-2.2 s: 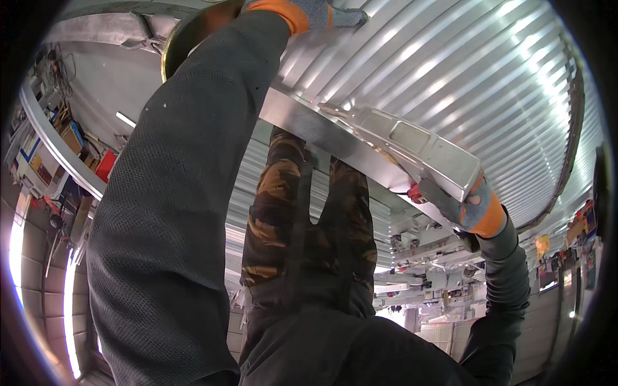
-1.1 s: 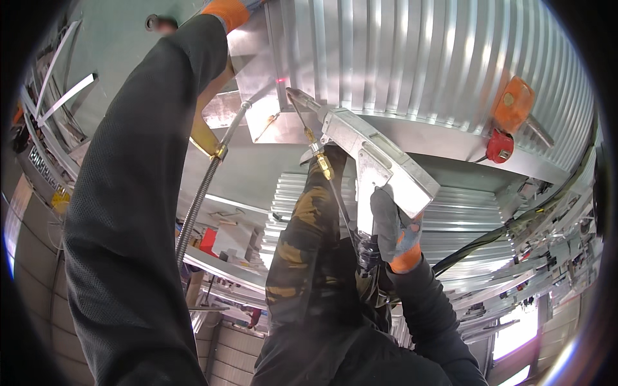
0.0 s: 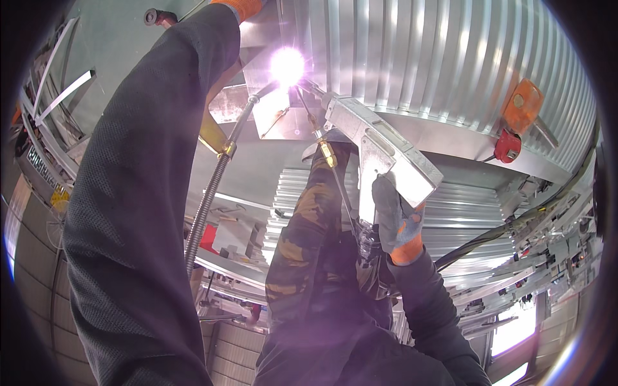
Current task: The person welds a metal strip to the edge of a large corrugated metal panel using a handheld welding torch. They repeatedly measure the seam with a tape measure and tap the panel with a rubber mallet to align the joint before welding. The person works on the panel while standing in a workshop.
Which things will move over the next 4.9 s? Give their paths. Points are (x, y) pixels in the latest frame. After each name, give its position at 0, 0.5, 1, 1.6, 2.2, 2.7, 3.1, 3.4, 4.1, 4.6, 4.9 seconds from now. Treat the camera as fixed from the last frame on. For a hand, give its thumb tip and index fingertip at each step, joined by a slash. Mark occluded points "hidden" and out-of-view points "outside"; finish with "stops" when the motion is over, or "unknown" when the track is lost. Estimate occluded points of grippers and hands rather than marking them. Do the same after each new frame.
silver handheld laser welding torch: (380, 150) (380, 153) (382, 156) (406, 45) (375, 59) (379, 73) (375, 71) (382, 72) (418, 49) (398, 64) (377, 68)
right hand: (414, 210)/(391, 172) (414, 211)/(392, 177) (411, 202)/(386, 177) (472, 100)/(434, 70) (447, 95)/(409, 75) (435, 119)/(397, 92) (450, 77)/(406, 76) (438, 107)/(402, 93) (505, 63)/(446, 55) (447, 111)/(422, 93) (439, 107)/(403, 87)

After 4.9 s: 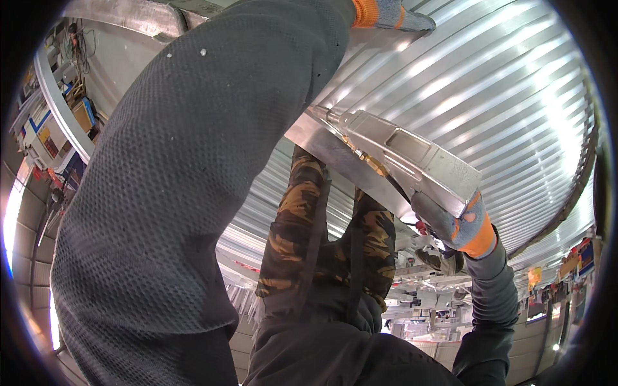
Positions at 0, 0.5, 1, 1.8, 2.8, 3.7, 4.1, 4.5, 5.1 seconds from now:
silver handheld laser welding torch: (408, 154) (403, 156) (401, 157) (400, 154) (496, 303) (433, 321) (426, 316) (421, 306) (412, 287)
red tape measure: (420, 228) (420, 228) (420, 228) (420, 228) (420, 228) (420, 228) (426, 201) (430, 172) (433, 130)
orange rubber mallet: (460, 211) (460, 211) (460, 211) (460, 211) (460, 211) (460, 211) (456, 189) (462, 195) (463, 127)
left hand: (427, 23)/outside (431, 31)/outside (428, 28)/outside (425, 23)/outside (417, 14)/outside (448, 211)/(463, 207) (427, 218)/(443, 211) (447, 225)/(454, 213) (440, 149)/(447, 146)
right hand: (425, 218)/(412, 181) (420, 215)/(408, 182) (423, 214)/(411, 185) (416, 212)/(407, 181) (475, 337)/(476, 295) (409, 323)/(415, 319) (407, 317)/(413, 316) (411, 312)/(412, 304) (395, 303)/(398, 293)

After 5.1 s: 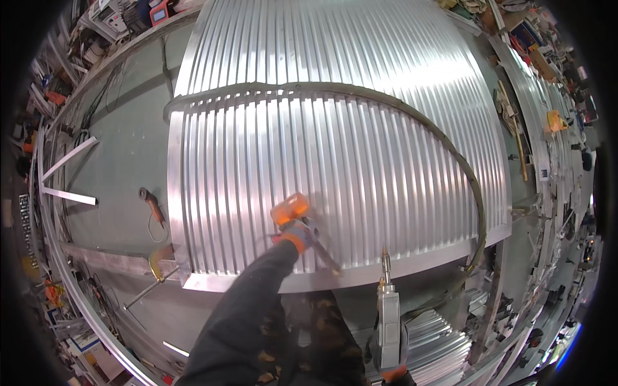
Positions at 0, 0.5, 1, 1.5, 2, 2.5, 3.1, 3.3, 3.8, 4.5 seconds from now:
silver handheld laser welding torch: (389, 323) (395, 310) (381, 294) (359, 281) (248, 358) (84, 252) (77, 224) (94, 204) (132, 142) (145, 119)
red tape measure: (279, 234) (264, 274) (249, 316) (234, 356) (205, 369) (205, 383) (129, 355) (148, 359) hidden hidden
orange rubber mallet: (294, 212) (284, 135) (277, 32) stops
left hand: (298, 237)/(302, 230) (295, 148)/(295, 144) (283, 188)/(277, 168) (227, 340)/(229, 336) (195, 359)/(196, 355) (194, 372)/(197, 372) (119, 346)/(120, 345) (136, 348)/(141, 348) (122, 300)/(127, 302) (76, 169)/(78, 171)
right hand: (383, 349)/(387, 340) (378, 332)/(390, 318) (368, 318)/(388, 294) (347, 305)/(361, 280) (250, 369)/(246, 355) (99, 281)/(68, 234) (92, 253)/(76, 220) (107, 238)/(96, 203) (132, 157)/(132, 134) (139, 133)/(151, 111)

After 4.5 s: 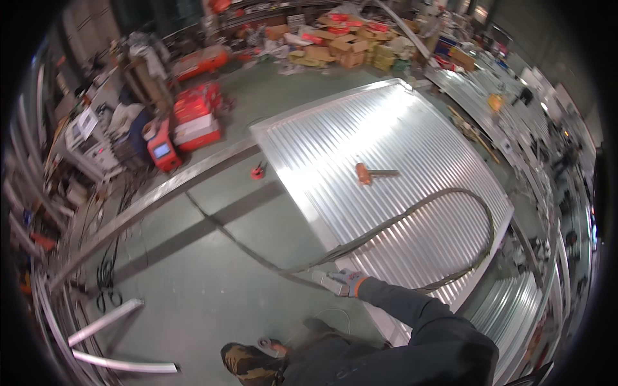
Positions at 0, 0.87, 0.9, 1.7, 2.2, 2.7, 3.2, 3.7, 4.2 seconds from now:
silver handheld laser welding torch: (333, 284) (275, 224) (274, 221) (307, 144) (284, 152) (260, 111) (267, 103) (276, 98) (328, 90)
red tape measure: hidden (188, 211) (191, 209) (169, 200) (177, 156) hidden hidden hidden hidden
left hand: (231, 364)/(228, 364) (192, 198)/(192, 200) (197, 196)/(196, 197) (171, 187)/(169, 191) (182, 145)/(180, 149) (200, 97)/(198, 101) (207, 93)/(207, 96) (254, 73)/(254, 75) (296, 65)/(297, 67)
right hand: (340, 296)/(332, 275) (280, 245)/(285, 222) (278, 240)/(283, 218) (302, 151)/(311, 140) (289, 149)/(293, 151) (259, 110)/(268, 112) (264, 103)/(273, 106) (269, 105)/(282, 101) (321, 95)/(331, 94)

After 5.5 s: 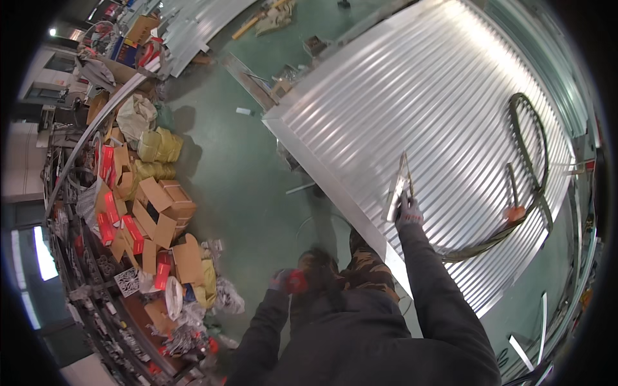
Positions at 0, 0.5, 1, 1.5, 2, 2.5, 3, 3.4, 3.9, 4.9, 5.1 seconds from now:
silver handheld laser welding torch: (397, 198) (402, 188) (398, 180) stops
red tape measure: (295, 282) (325, 245) (351, 209) (339, 214) (290, 195) (337, 180) (343, 176) (342, 176) (342, 177) (323, 178) (327, 173)
left hand: (292, 274)/(293, 267) (325, 244)/(325, 234) (343, 206)/(349, 203) (330, 211)/(338, 206) (285, 192)/(286, 189) (298, 129)/(301, 125) (313, 127)/(320, 123) (309, 137)/(315, 134) (324, 126)/(332, 121) (330, 123)/(355, 107) (331, 124)/(355, 107)
right hand: (402, 214)/(405, 194) (401, 207)/(406, 187) (346, 215)/(352, 207) (333, 211)/(337, 199) (283, 192)/(295, 181) (335, 180)/(338, 179) (343, 178)/(345, 173) (342, 179)/(343, 174) (343, 179)/(344, 174) (319, 179)/(333, 166) (324, 171)/(338, 164)

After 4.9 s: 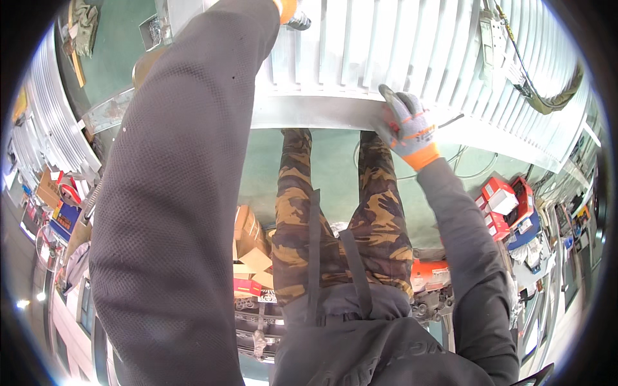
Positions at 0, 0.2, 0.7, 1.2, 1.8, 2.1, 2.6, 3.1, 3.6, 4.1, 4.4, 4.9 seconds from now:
silver handheld laser welding torch: (493, 48) (493, 48) (493, 48) (493, 50) (460, 65) (409, 48) (393, 45) (393, 48) (390, 49) (405, 52) (502, 47) (472, 41)
left hand: (306, 20)/outside (308, 20)/outside (296, 17)/outside (299, 23)/outside (307, 19)/outside (306, 19)/outside (305, 21)/outside (308, 16)/outside (310, 17)/outside (313, 18)/outside (311, 18)/outside (345, 79)/(312, 60)
right hand: (378, 120)/(384, 86) (378, 105)/(392, 78) (498, 77)/(503, 44) (502, 73)/(502, 50) (515, 84)/(465, 54) (457, 63)/(429, 45) (442, 65)/(418, 51) (445, 69)/(415, 50) (441, 71)/(416, 56) (466, 72)/(436, 47) (534, 84)/(506, 42) (486, 63)/(480, 48)

